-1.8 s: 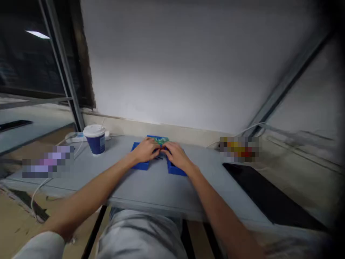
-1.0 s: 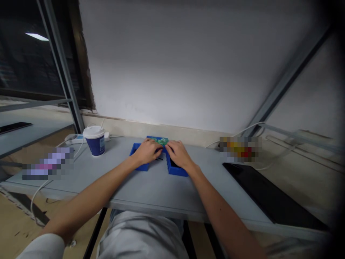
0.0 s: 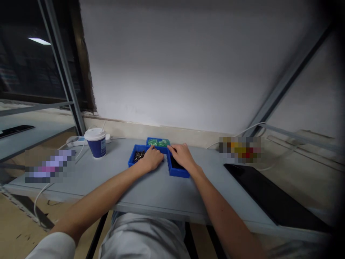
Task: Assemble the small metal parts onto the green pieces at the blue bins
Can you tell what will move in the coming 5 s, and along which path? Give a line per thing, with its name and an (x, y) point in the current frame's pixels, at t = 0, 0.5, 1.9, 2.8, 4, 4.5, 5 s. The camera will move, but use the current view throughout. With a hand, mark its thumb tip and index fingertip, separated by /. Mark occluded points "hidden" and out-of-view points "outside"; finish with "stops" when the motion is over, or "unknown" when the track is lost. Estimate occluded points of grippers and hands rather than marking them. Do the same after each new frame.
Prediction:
left hand: (162, 159)/(162, 162) (163, 152)/(163, 151) (160, 149)/(161, 150) (160, 151)/(161, 153) stops
right hand: (167, 146)/(170, 154) (167, 149)/(167, 152) (164, 150)/(163, 149) (164, 151)/(162, 151) stops

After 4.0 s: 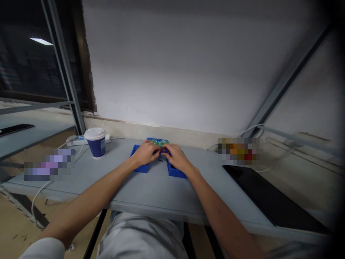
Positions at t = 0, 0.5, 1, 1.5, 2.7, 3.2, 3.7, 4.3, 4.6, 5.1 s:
left hand: (160, 152)/(161, 154) (160, 152)/(161, 153) (160, 153)/(161, 154) (158, 156)/(160, 157) (160, 162)/(159, 162) (160, 161)/(158, 161) (163, 153)/(162, 154) stops
right hand: (162, 152)/(161, 151) (162, 152)/(161, 152) (162, 152)/(161, 153) (171, 149)/(173, 154) (166, 149)/(168, 154) (167, 150)/(168, 154) (166, 153)/(164, 155) stops

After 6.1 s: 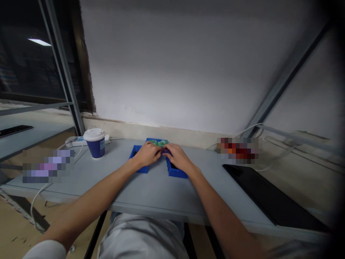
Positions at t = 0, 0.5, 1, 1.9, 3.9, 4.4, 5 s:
left hand: (161, 152)/(161, 154) (161, 153)/(162, 154) (161, 153)/(162, 154) (162, 153)/(162, 155) (116, 134)/(119, 137) (125, 155)/(124, 157) (129, 154)/(125, 163)

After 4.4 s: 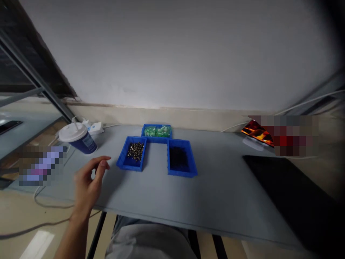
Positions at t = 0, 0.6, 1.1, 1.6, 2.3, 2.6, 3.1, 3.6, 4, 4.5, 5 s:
blue plastic bin: (133, 154) (133, 154) (134, 154) (132, 157) (139, 157) (142, 157) (145, 158) (145, 158) (146, 157) (141, 156) (143, 158)
blue plastic bin: (181, 158) (181, 158) (182, 158) (179, 160) (172, 158) (168, 159) (170, 159) (170, 158) (167, 157) (173, 156) (172, 157)
left hand: (108, 161)/(111, 159) (118, 153)/(118, 159) (125, 154)/(122, 159) (123, 155)/(122, 157) (135, 155)/(134, 151) (144, 157)/(144, 151) (139, 177)/(142, 137) (142, 174)/(148, 138) stops

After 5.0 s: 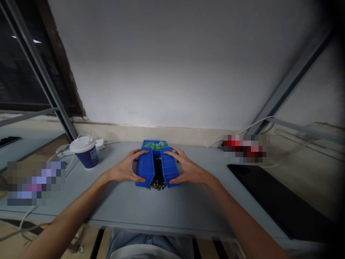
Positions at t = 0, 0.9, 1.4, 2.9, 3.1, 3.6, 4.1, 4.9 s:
blue plastic bin: (145, 168) (131, 165) (130, 169) (134, 166) stops
blue plastic bin: (170, 167) (183, 167) (185, 171) (179, 168) stops
small black screw with nut: hidden hidden hidden hidden hidden (154, 184) (152, 153) (152, 157)
left hand: (144, 183)/(148, 152) (131, 179)/(132, 151) (124, 184)/(126, 160) (149, 190)/(152, 187) (150, 190)/(150, 189) (151, 185)/(153, 184) (151, 153)/(152, 153) (151, 157)/(151, 159)
right hand: (171, 185)/(165, 152) (185, 180)/(182, 152) (189, 185)/(189, 166) (162, 193)/(158, 192) (161, 189)/(159, 192) (159, 181)/(158, 185) (153, 154)/(151, 154) (153, 159)/(151, 158)

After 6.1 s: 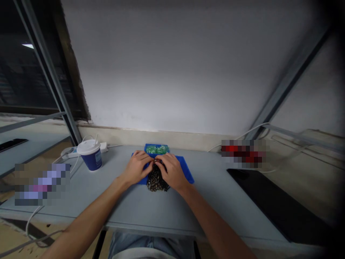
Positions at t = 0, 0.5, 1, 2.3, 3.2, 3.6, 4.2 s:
right hand: (157, 161)/(154, 161) (157, 161)/(156, 164) (157, 161)/(154, 161) (157, 162)/(157, 169) (157, 163)/(156, 169) (156, 163)/(158, 172) (156, 163)/(157, 169)

